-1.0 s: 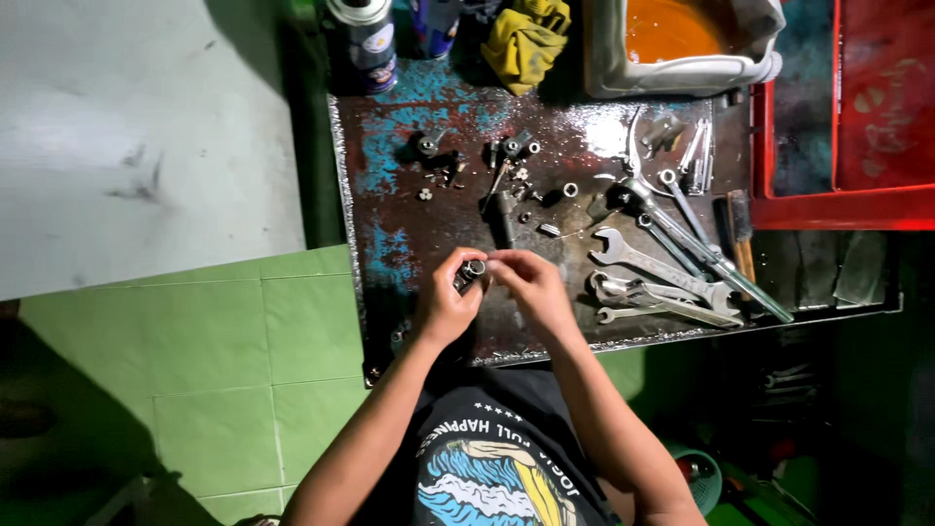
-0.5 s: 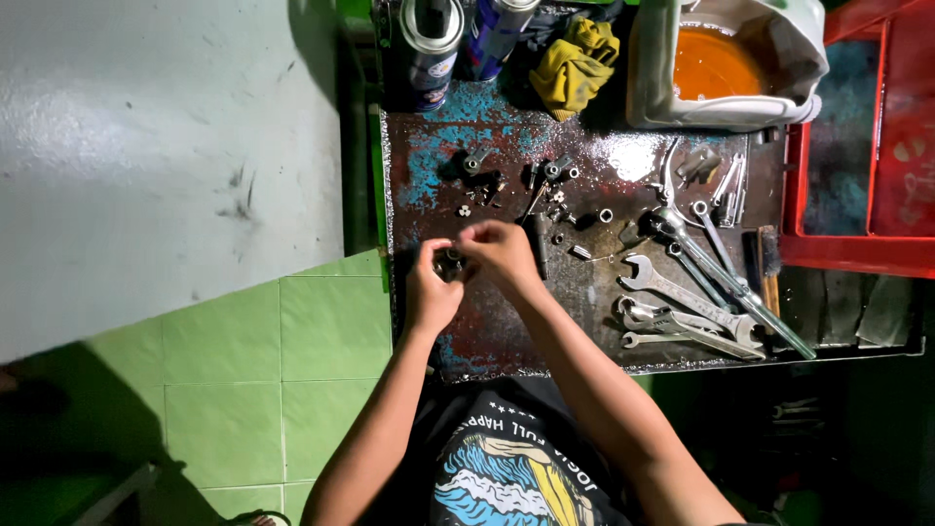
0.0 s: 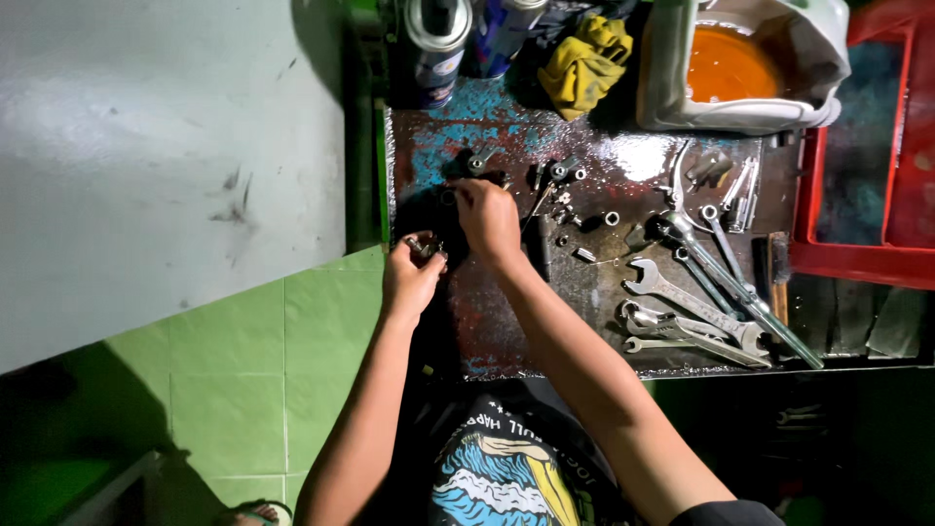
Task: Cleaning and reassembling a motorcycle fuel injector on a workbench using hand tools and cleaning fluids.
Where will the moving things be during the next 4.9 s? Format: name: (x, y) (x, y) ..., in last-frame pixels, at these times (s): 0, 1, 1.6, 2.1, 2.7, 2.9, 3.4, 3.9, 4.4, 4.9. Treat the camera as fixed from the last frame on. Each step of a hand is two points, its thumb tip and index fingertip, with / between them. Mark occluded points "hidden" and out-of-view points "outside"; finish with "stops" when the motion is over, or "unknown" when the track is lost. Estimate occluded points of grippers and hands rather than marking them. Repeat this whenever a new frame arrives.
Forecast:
metal fuel injector body: (424, 250) (610, 341) (610, 353) (590, 332) (580, 312) (578, 315) (590, 317) stops
slim combination wrench: (698, 338) (704, 346) (718, 354) (681, 354) (676, 356) (663, 353) stops
small cylindrical metal fitting: (584, 254) (584, 254) (584, 254) (584, 254) (584, 254) (584, 254) (605, 284) (597, 298) stops
left hand: (445, 256)/(433, 237) (612, 315)/(602, 308) (618, 319)/(611, 317) (604, 322)/(581, 293) (596, 313)/(581, 293) (590, 315)/(579, 296) (609, 321)/(594, 307) stops
right hand: (456, 197)/(452, 188) (680, 343)/(677, 333) (662, 355)/(668, 344) (623, 352)/(627, 338) (624, 352)/(627, 336) (641, 305)/(633, 301) (614, 288)/(608, 272) (605, 298)/(605, 292) stops

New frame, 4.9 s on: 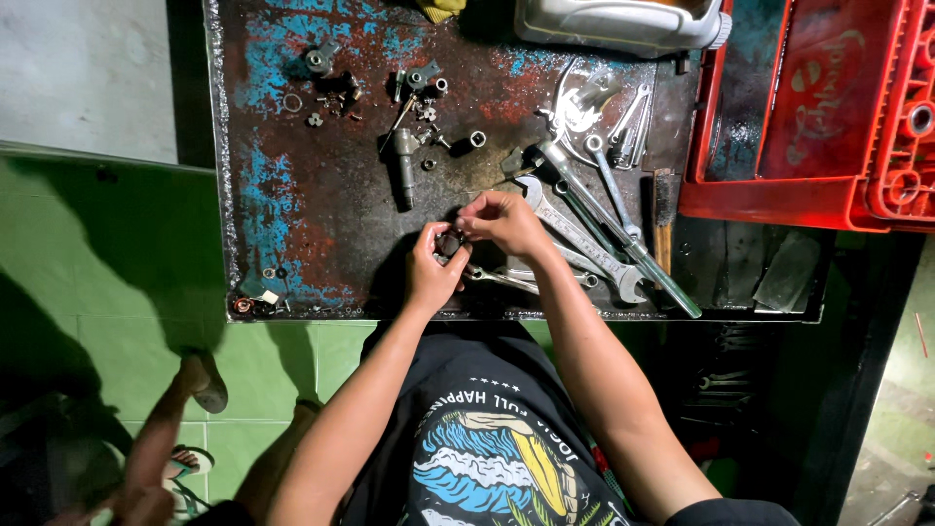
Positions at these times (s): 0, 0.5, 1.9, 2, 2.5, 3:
long ratchet wrench with green handle: (619, 231) (619, 231) (622, 231) (622, 232) (606, 249) (662, 234)
small cylindrical metal fitting: (459, 229) (459, 227) (467, 209) stops
dark metal socket: (476, 140) (476, 140) (536, 158) (536, 158) (507, 169) hidden
right hand: (458, 221)/(461, 214) (473, 167)/(483, 162) (553, 182)/(573, 144) (555, 180)/(563, 151) (523, 198)/(526, 169) (498, 199)/(498, 193)

